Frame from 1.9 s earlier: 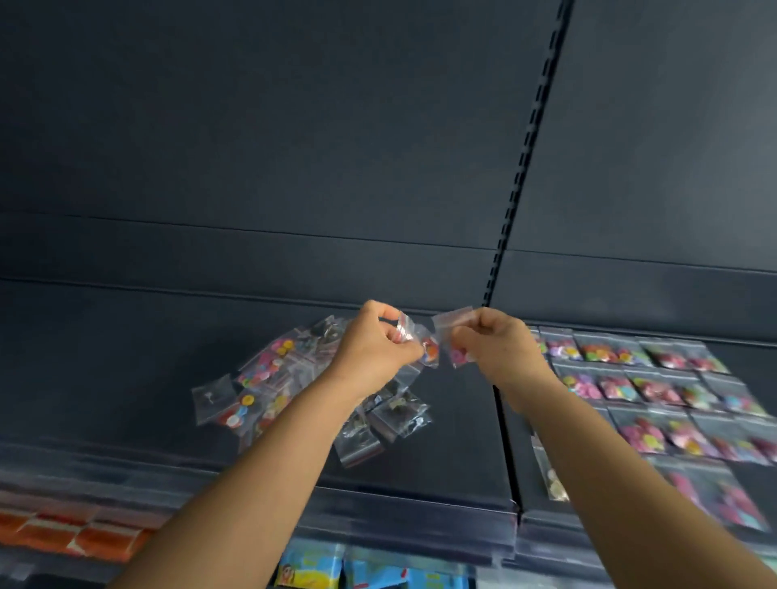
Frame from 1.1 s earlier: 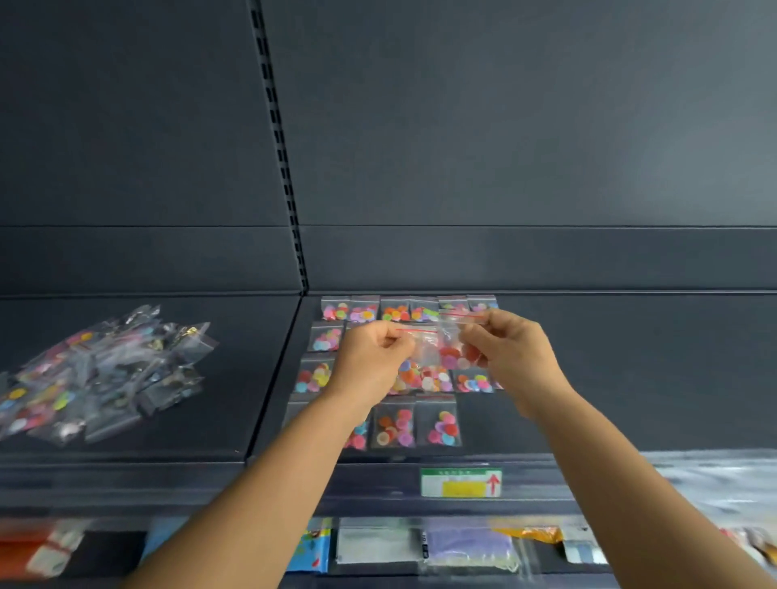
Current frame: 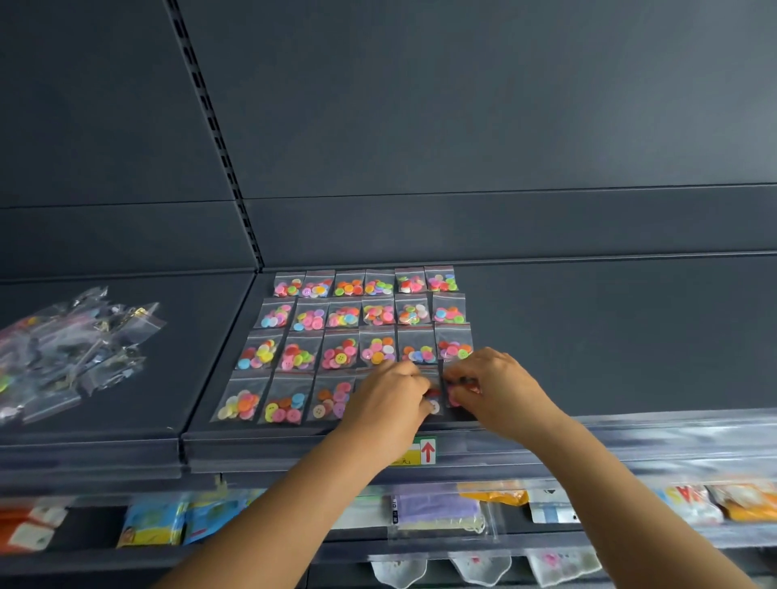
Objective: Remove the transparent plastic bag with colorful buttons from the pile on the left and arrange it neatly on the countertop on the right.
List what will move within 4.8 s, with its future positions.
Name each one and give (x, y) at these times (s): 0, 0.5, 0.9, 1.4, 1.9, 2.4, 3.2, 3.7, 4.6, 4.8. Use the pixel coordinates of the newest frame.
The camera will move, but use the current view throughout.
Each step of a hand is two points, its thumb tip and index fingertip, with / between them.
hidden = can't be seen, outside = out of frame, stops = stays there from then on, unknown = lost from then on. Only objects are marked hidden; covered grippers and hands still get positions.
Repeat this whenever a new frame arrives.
clear bag of colorful buttons: hidden hidden hidden hidden hidden hidden outside outside (310, 267) (370, 265)
clear bag of colorful buttons: hidden hidden hidden hidden outside outside outside outside (327, 237) (392, 240)
left hand: (434, 392)/(429, 380) (423, 382)/(416, 351) (301, 364)/(290, 317) (67, 359)/(63, 316) outside outside outside (7, 278)/(19, 268) (315, 268)/(320, 263) (366, 260)/(376, 257)
right hand: (454, 383)/(446, 384) (429, 373)/(425, 346) (307, 361)/(305, 310) (87, 360)/(102, 316) (1, 343)/(12, 311) (16, 315)/(23, 295) (16, 294)/(16, 287) (32, 284)/(18, 257) (342, 247)/(338, 259) (405, 240)/(395, 247)

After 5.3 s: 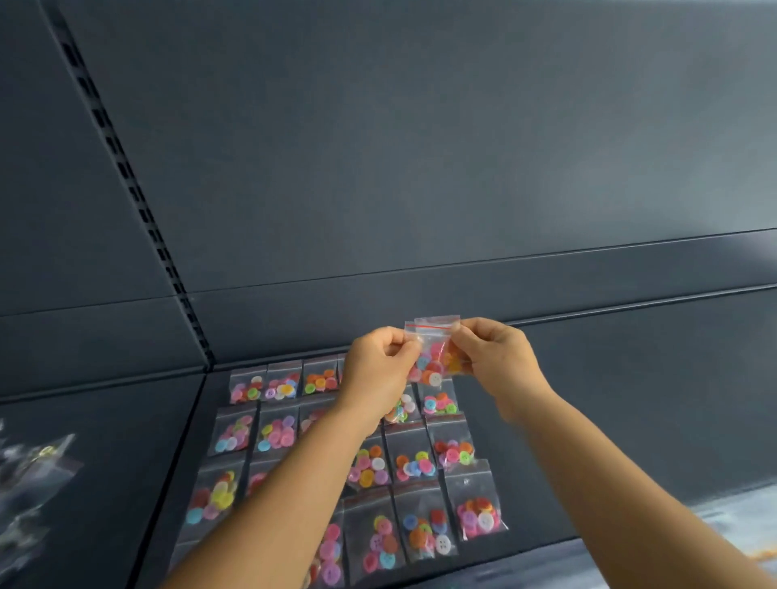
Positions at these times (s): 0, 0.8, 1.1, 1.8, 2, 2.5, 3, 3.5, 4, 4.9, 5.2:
clear bag of colorful buttons: (429, 355) (460, 352) (466, 356) (460, 356) (461, 354) (464, 353) (456, 353) stops
clear bag of colorful buttons: (449, 347) (492, 347) (486, 349) (481, 347) (479, 348) (480, 348) (489, 348) stops
left hand: (416, 337)/(420, 339) (449, 338)/(440, 326) (462, 353)/(463, 342) (456, 356)/(456, 347) (458, 354)/(456, 347) (462, 355)/(448, 335) (343, 403)/(314, 362) (60, 505)/(40, 455) outside outside outside
right hand: (451, 326)/(442, 345) (504, 329)/(500, 329) (500, 346)/(489, 351) (488, 344)/(480, 350) (485, 347)/(481, 354) (477, 352)/(470, 343) (359, 403)/(348, 357) (74, 500)/(89, 432) outside outside outside

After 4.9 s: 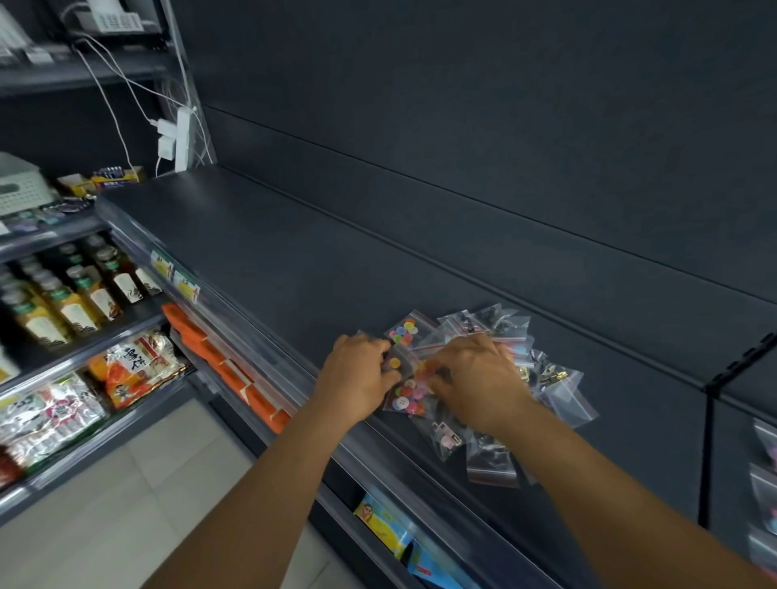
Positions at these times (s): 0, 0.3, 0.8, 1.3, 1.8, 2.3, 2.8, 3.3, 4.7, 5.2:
clear bag of colorful buttons: (392, 363) (391, 353) (390, 330) (417, 309) (562, 327) outside outside outside hidden outside
clear bag of colorful buttons: (409, 330) (407, 330) (413, 329) (437, 291) (592, 331) outside outside outside outside outside
left hand: (401, 365)/(391, 347) (388, 342)/(388, 349) (385, 326)/(391, 324) (423, 300)/(421, 300) (587, 326)/(574, 322) outside outside outside outside outside
right hand: (425, 370)/(424, 360) (425, 332)/(421, 313) (413, 335)/(426, 320) (439, 292)/(434, 288) (576, 345)/(576, 337) outside outside outside outside outside

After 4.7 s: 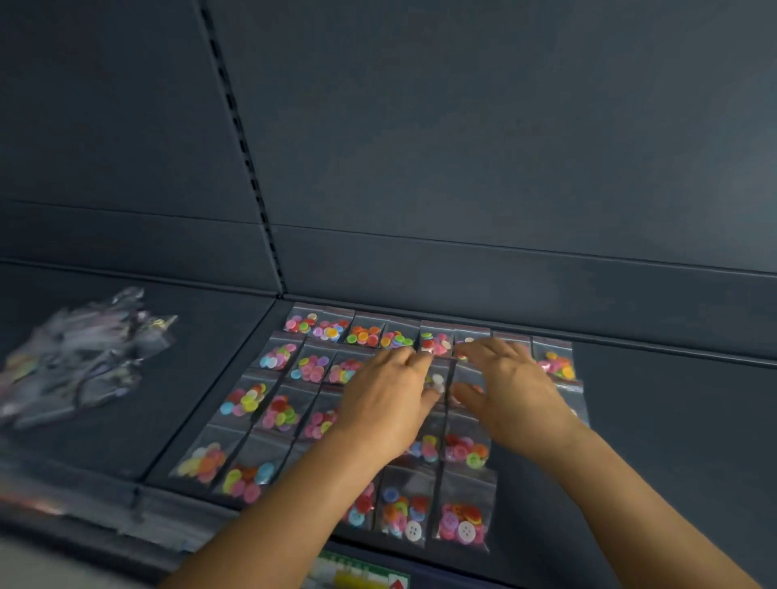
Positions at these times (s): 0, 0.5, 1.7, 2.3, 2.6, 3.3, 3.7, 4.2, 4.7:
clear bag of colorful buttons: hidden outside outside outside outside (112, 300) (336, 337) (542, 395) (533, 457)
clear bag of colorful buttons: hidden outside outside outside outside (139, 316) (346, 322) (582, 397) (582, 467)
left hand: (445, 378)/(436, 334) (194, 362)/(191, 318) outside outside (9, 329)/(0, 319) (187, 297)/(191, 293) (361, 318)/(366, 316) (511, 362)/(521, 368) (520, 413)/(519, 401)
right hand: (447, 378)/(452, 332) (202, 365)/(218, 313) (14, 352)/(40, 328) (13, 320)/(7, 313) (20, 298)/(8, 304) (216, 304)/(212, 310) (396, 307)/(381, 321) (569, 367)/(552, 372) (585, 440)/(583, 414)

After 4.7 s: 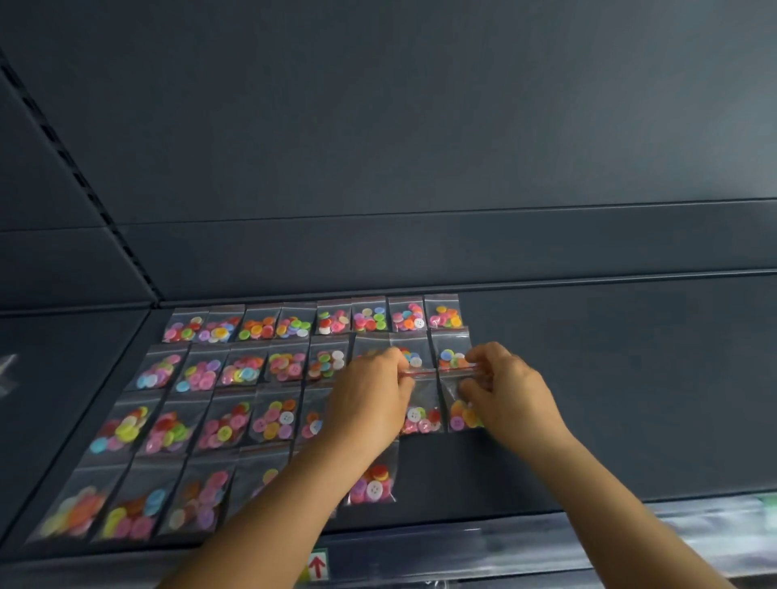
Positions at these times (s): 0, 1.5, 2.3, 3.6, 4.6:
clear bag of colorful buttons: (421, 406) (402, 409) stops
clear bag of colorful buttons: (463, 402) (438, 411) stops
left hand: (412, 368)/(411, 357) (198, 379)/(182, 326) outside outside outside
right hand: (470, 377)/(467, 356) (209, 389)/(206, 326) outside outside outside

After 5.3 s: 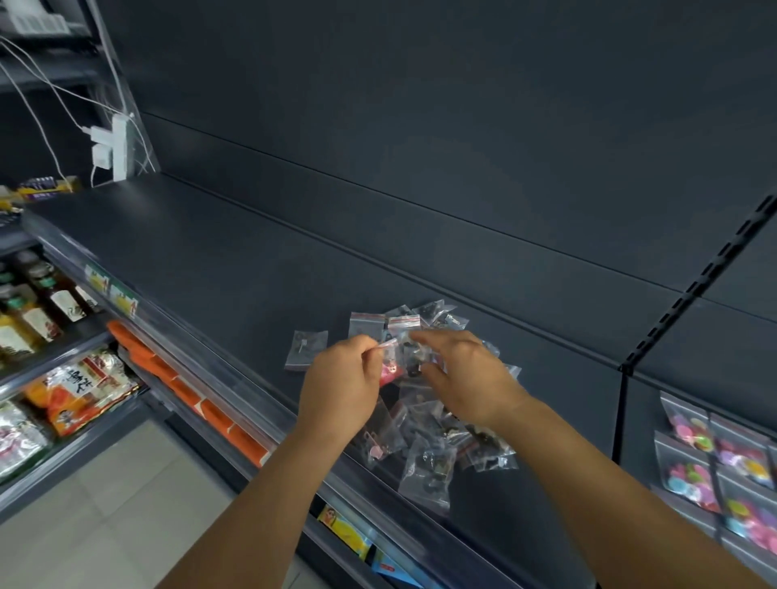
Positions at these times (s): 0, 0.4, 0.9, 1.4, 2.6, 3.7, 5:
clear bag of red and pink buttons: (387, 364) (363, 356) (371, 349) (374, 330) outside outside outside
clear bag of colorful buttons: hidden (395, 335) (396, 332) (409, 308) outside outside outside
left hand: (374, 343)/(379, 352) (345, 337)/(352, 343) (357, 326)/(363, 334) (357, 299)/(359, 324) outside outside outside
right hand: (425, 359)/(409, 323) (431, 349)/(420, 357) (403, 333)/(409, 325) (411, 306)/(413, 305) outside outside outside

